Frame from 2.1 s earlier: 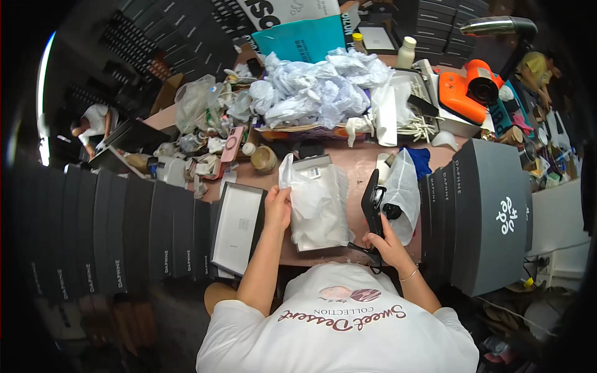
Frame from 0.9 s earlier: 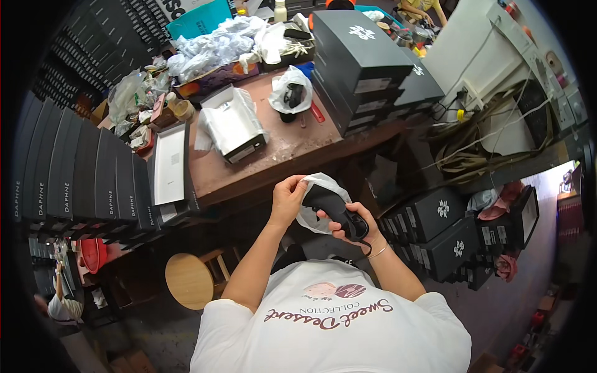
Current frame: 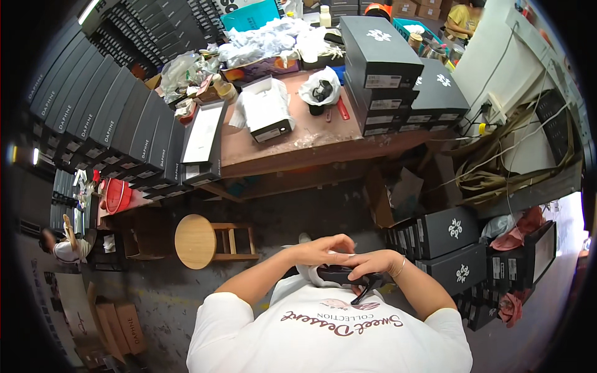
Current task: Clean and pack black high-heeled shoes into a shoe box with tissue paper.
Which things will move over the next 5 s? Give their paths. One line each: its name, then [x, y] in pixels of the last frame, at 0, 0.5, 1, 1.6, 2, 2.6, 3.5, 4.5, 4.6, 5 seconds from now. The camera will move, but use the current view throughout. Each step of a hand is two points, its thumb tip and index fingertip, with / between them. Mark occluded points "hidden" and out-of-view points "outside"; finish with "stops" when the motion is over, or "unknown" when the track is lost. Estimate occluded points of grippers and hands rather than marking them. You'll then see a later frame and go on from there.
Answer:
black high-heeled shoe: [347, 277] [288, 204] [232, 126] [242, 100] [239, 108] [234, 102] [241, 103] stops
white shoe dust bag: [312, 269] [267, 221] [251, 139] [256, 113] [253, 116] [248, 104] [259, 105] [248, 124] [262, 104] [254, 117]
black polishing sponge: [316, 109] [316, 109] [316, 109] [315, 111] [286, 125] [265, 86] [251, 107] [244, 105] [244, 104] [244, 96]
left hand: [345, 264]/[350, 252] [280, 206]/[291, 206] [224, 129]/[242, 127] [234, 100]/[248, 101] [239, 115]/[246, 115] [237, 110]/[242, 106] [245, 117]/[249, 107] [247, 118]/[249, 107] [247, 121]/[250, 108] [243, 118]/[248, 106]
right hand: [350, 277]/[333, 272] [291, 150]/[297, 160] [298, 110]/[299, 109] [316, 110]/[318, 107] [282, 123]/[289, 119] [267, 83]/[261, 78] [247, 103]/[243, 97] [245, 107]/[236, 98] [247, 111]/[237, 103] [249, 99]/[239, 91]

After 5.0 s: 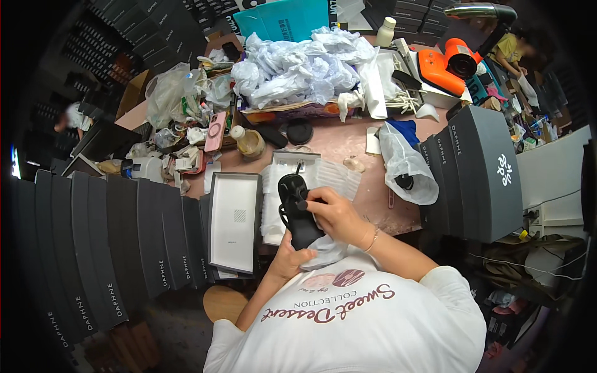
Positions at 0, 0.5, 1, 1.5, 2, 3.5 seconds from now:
black high-heeled shoe: [298, 213] [296, 209] [298, 197] [318, 238] [328, 253] [404, 298]
white shoe dust bag: [328, 250] [328, 250] [336, 219] [271, 217] [312, 215] [405, 300]
black polishing sponge: [304, 204] [301, 197] [364, 155] [358, 154] stops
left hand: [315, 255]/[311, 218] [314, 249]/[310, 216] [316, 240]/[309, 204] [306, 247]/[310, 240] [288, 229]/[294, 217] [404, 334]/[422, 332]
right hand: [319, 222]/[305, 213] [310, 224]/[295, 214] [357, 155]/[356, 147] [320, 259]/[310, 228] [334, 275]/[342, 238] [393, 300]/[394, 289]

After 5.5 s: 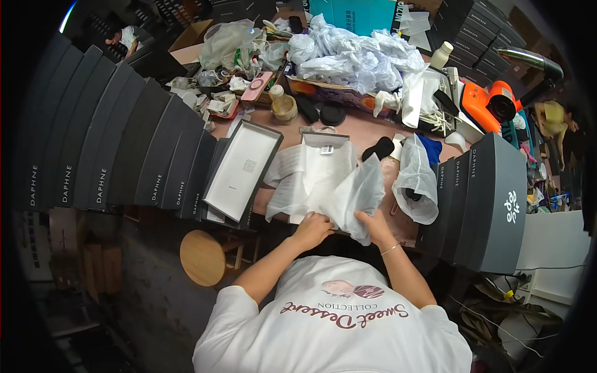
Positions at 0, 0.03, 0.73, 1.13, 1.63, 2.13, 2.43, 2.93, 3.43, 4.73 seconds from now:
black high-heeled shoe: [361, 198] [367, 198] [378, 176] [324, 183] hidden hidden hidden hidden hidden hidden
black high-heeled shoe: [413, 192] [413, 192] [413, 192] [413, 192] [413, 192] [412, 192] [417, 180] [365, 209] [307, 233] [308, 194]
white shoe dust bag: [356, 198] [362, 198] [374, 181] [324, 181] hidden hidden hidden hidden hidden hidden
white shoe dust bag: [415, 179] [415, 179] [415, 179] [415, 179] [415, 179] [418, 178] [419, 176] [359, 200] [254, 185] [340, 214]
black polishing sponge: [379, 149] [379, 149] [379, 149] [379, 149] [379, 149] [379, 149] [379, 149] [379, 149] [379, 149] [330, 175]
white wrapping sheet: [303, 182] [305, 182] [314, 190] [307, 184] [333, 184] [342, 191] [342, 182] stops
left hand: [328, 230]/[328, 226] [330, 230]/[329, 226] [280, 204]/[278, 196] [277, 199]/[275, 191] [305, 209]/[310, 194] [327, 208]/[336, 189] [336, 198]/[337, 182] [302, 177]/[322, 172] [224, 133]/[228, 129] [279, 167]/[315, 168]
right hand: [357, 213]/[356, 205] [361, 215]/[361, 207] [362, 203]/[362, 193] [319, 204]/[329, 194] [311, 202]/[313, 189] [412, 198]/[413, 196] [404, 185]/[412, 183] [351, 223]/[355, 200] [330, 239]/[314, 225] [337, 188]/[333, 167]

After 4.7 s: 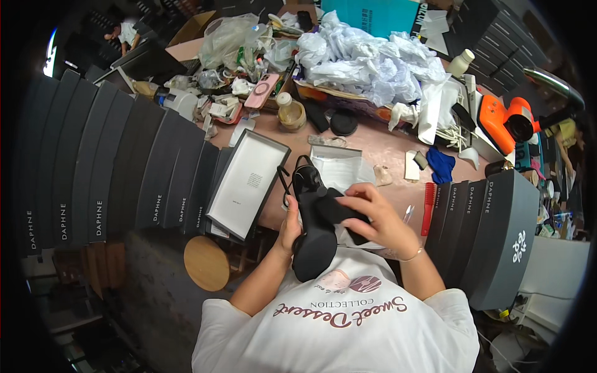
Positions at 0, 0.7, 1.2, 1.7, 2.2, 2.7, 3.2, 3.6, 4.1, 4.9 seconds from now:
black high-heeled shoe: [314, 224] [300, 248] [295, 248] [305, 240] [313, 263] [312, 334] [351, 331] [372, 296] [373, 276] [328, 309]
white shoe dust bag: [347, 241] [333, 243] [324, 244] [331, 237] [331, 261] [265, 287] [278, 288] [321, 217] [326, 210] [341, 266]
black polishing sponge: [340, 208] [303, 232] [320, 286] [376, 157] [404, 183] stops
left hand: [284, 194]/[323, 193] [269, 222]/[315, 224] [260, 230]/[307, 233] [276, 218]/[321, 226] [291, 240]/[325, 250] [315, 319]/[318, 313] [244, 261]/[268, 262] [310, 169]/[278, 143] [302, 234]/[308, 226] [294, 292]/[301, 286]
right hand: [346, 221]/[343, 200] [311, 244]/[301, 238] [339, 289]/[327, 284] [386, 165]/[379, 154] [376, 182]/[374, 165] [331, 348]/[307, 311] [366, 345]/[359, 324] [377, 318]/[373, 284] [391, 284]/[375, 260] [337, 297]/[339, 285]

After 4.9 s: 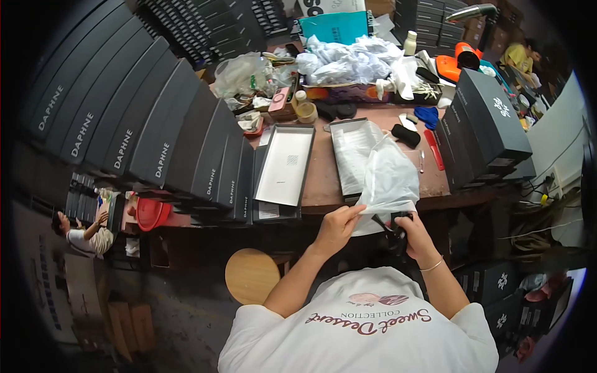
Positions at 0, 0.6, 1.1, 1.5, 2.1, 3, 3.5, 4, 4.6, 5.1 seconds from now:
black high-heeled shoe: [396, 231] [403, 219] [399, 204] [406, 224] [407, 238] [396, 243] [353, 187] [358, 145] [356, 143] hidden
white shoe dust bag: [388, 182] [390, 173] [396, 195] [404, 221] [411, 237] [394, 242] [340, 198] [358, 148] [356, 146] hidden
white wrapping sheet: [356, 149] [356, 149] [356, 149] [356, 149] [356, 149] [356, 149] [356, 149] [356, 149] [383, 146] [359, 162]
left hand: [360, 217]/[364, 205] [369, 199]/[374, 189] [391, 223]/[392, 218] [400, 266]/[413, 263] [385, 238]/[386, 237] [367, 282]/[354, 269] [329, 194]/[332, 177] [361, 160]/[358, 167] [349, 166]/[333, 149] [367, 211]/[355, 195]
right hand: [398, 215]/[394, 207] [406, 200]/[399, 191] [390, 215]/[387, 205] [386, 222]/[384, 212] [432, 273]/[433, 268] [381, 300]/[374, 302] [389, 222]/[370, 194] [362, 169]/[369, 160] [374, 171]/[379, 159] [339, 159]/[339, 143]

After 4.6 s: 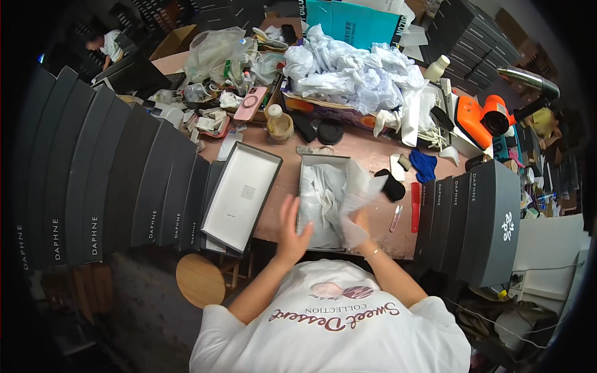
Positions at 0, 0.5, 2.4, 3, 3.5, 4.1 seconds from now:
white wrapping sheet: [359, 196] [325, 209] hidden hidden hidden hidden
gray shoe box base: [325, 202] [329, 205] hidden [507, 232] stops
closed gray shoe box with white label: [222, 248] [222, 248] [222, 248] [222, 248] [277, 254] [278, 235]
left hand: [310, 223]/[296, 199] [320, 259]/[313, 238] [393, 292]/[398, 272] [219, 244]/[224, 242] [257, 271]/[229, 249] [231, 240]/[234, 232]
right hand: [341, 218]/[351, 202] [305, 195]/[311, 174] unknown

